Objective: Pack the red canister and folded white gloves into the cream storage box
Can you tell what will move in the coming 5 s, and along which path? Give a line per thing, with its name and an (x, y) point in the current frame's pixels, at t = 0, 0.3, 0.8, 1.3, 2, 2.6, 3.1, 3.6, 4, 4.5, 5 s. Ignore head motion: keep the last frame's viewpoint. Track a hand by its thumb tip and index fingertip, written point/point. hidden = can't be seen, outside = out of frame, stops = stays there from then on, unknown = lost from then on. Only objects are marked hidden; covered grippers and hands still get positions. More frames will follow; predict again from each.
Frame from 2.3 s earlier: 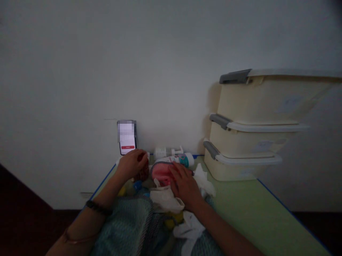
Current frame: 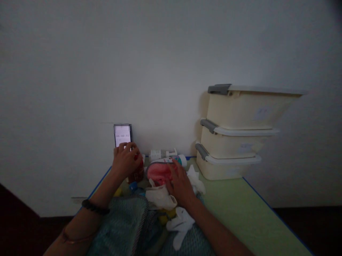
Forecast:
cream storage box: (247, 110) (247, 110) (247, 110) (243, 113) (221, 104) (170, 146) (149, 161) (165, 181) (165, 196) (167, 180) (165, 181)
white box lid with gray handle: (254, 89) (254, 89) (254, 89) (251, 91) (231, 62) (170, 116) (151, 124) (166, 150) (165, 163) (166, 148) (167, 149)
left hand: (140, 154)/(139, 155) (146, 148)/(146, 150) (199, 121)/(197, 118) (217, 97)/(202, 96) (155, 81)/(180, 75) unknown
right hand: (169, 179)/(167, 166) (179, 166)/(177, 152) (245, 131)/(254, 115) (291, 103)/(283, 104) (308, 81)/(268, 72) (210, 137)/(201, 123) (224, 133)/(197, 134) (199, 149)/(200, 156) (196, 159)/(193, 159) (200, 140)/(199, 133) (197, 144)/(197, 135)

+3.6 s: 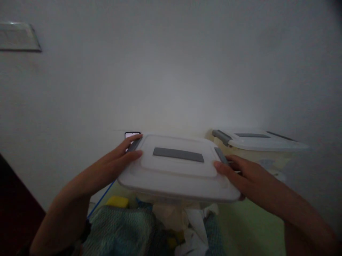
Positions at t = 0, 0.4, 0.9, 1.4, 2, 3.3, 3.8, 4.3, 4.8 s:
cream storage box: (176, 196) (175, 215) (178, 196) (176, 196) (176, 201) (165, 204) (164, 208) (163, 205) (157, 210)
white box lid with gray handle: (178, 160) (176, 174) (177, 158) (178, 159) (176, 162) (167, 163) (165, 168) (165, 166) (159, 168)
left hand: (141, 152)/(141, 135) (148, 161)/(149, 153) (146, 151)/(151, 144) (146, 147)/(148, 136) (146, 151)/(144, 140) unknown
right hand: (215, 162)/(215, 169) (211, 172)/(206, 172) (215, 151)/(213, 142) (212, 155)/(211, 144) (211, 159)/(211, 147) (202, 162)/(201, 151) (198, 166)/(198, 155) (198, 165)/(196, 157) (195, 166)/(193, 157)

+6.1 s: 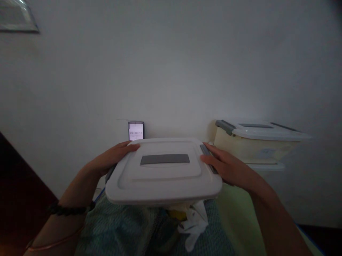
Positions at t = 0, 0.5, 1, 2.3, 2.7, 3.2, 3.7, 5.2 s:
cream storage box: (165, 204) (162, 203) (161, 203) (164, 198) (162, 201) (162, 203) (158, 207) (162, 166)
white box lid with gray handle: (165, 164) (164, 164) (163, 164) (162, 163) (156, 165) (148, 170) (153, 172) (267, 233)
left hand: (142, 145)/(146, 146) (141, 146)/(147, 152) (140, 147)/(143, 155) (139, 145)/(141, 154) (140, 144)/(142, 153) (140, 144)/(143, 150) (135, 138)/(139, 142) (143, 141)/(144, 137)
right hand: (200, 156)/(197, 145) (200, 156)/(198, 144) (200, 156)/(196, 144) (206, 156)/(200, 154) (170, 157)/(169, 153) (154, 146)/(166, 155) (165, 142)/(176, 153) (249, 206)/(251, 211)

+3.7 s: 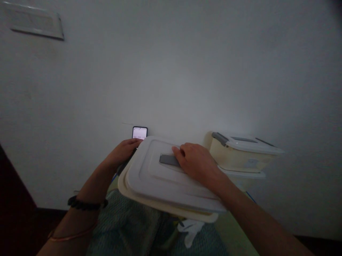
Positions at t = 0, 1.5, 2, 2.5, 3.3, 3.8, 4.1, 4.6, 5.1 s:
cream storage box: (163, 206) (166, 170) (166, 170) (169, 170) (222, 186) (257, 216) (249, 213) (259, 214) (259, 214)
white box lid with gray handle: (174, 169) (255, 233) (250, 235) (265, 253) stops
left hand: (146, 142)/(147, 146) (152, 145)/(151, 142) (153, 146)/(152, 144) (155, 144)/(154, 140) (191, 158)/(189, 153) (218, 182)/(217, 180) (218, 182)/(211, 177) (172, 178)/(169, 178) (155, 224)/(162, 195)
right hand: (174, 147)/(181, 158) (239, 210)/(240, 215) (234, 211)/(236, 217) (234, 185)/(233, 195) (264, 173)/(245, 173) unknown

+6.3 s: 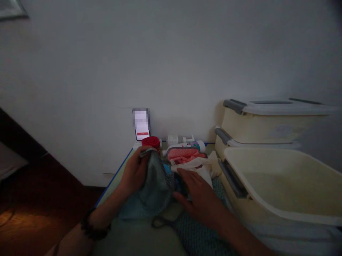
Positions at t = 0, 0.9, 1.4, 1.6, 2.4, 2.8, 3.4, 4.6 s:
green knitted cloth: (150, 188) (129, 161) (162, 159) (168, 188) (145, 197) (160, 209) stops
off-white glove: (190, 166) (190, 166) (190, 166) (190, 166) (190, 166) (190, 166) (179, 161) (168, 166)
left hand: (148, 153)/(154, 152) (138, 115)/(139, 115) (151, 127)/(150, 116) (153, 162)/(163, 159) (149, 165)/(148, 162) (154, 156)/(153, 154) (165, 191)/(167, 185) (158, 158)/(160, 155)
right hand: (176, 195)/(177, 171) (153, 163)/(158, 151) (178, 154)/(180, 157) (186, 173)/(183, 172) (160, 211)/(157, 211) unknown

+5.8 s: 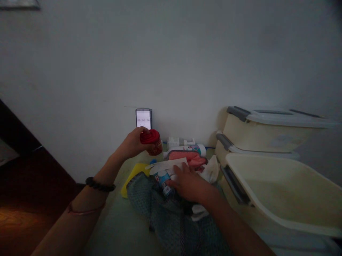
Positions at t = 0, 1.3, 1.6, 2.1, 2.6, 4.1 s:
green knitted cloth: (208, 237) (208, 237) (215, 220) (205, 159) (205, 168) (205, 168)
white glove: (200, 211) hidden (200, 198) (211, 146) (184, 158) (184, 158)
pink cloth: (188, 159) (167, 160) (172, 160) stops
yellow scouring sponge: (188, 188) (188, 188) (185, 194) (176, 175) (163, 170) (178, 185)
left hand: (155, 146)/(149, 135) (153, 154)/(155, 140) (177, 192)/(186, 179) (170, 181)/(177, 167) (168, 172)/(167, 165) (150, 152)/(153, 140)
right hand: (167, 181)/(173, 167) (183, 180)/(177, 162) (210, 217)/(197, 202) (224, 153)/(209, 138) (182, 184)/(174, 169) (181, 194)/(175, 175)

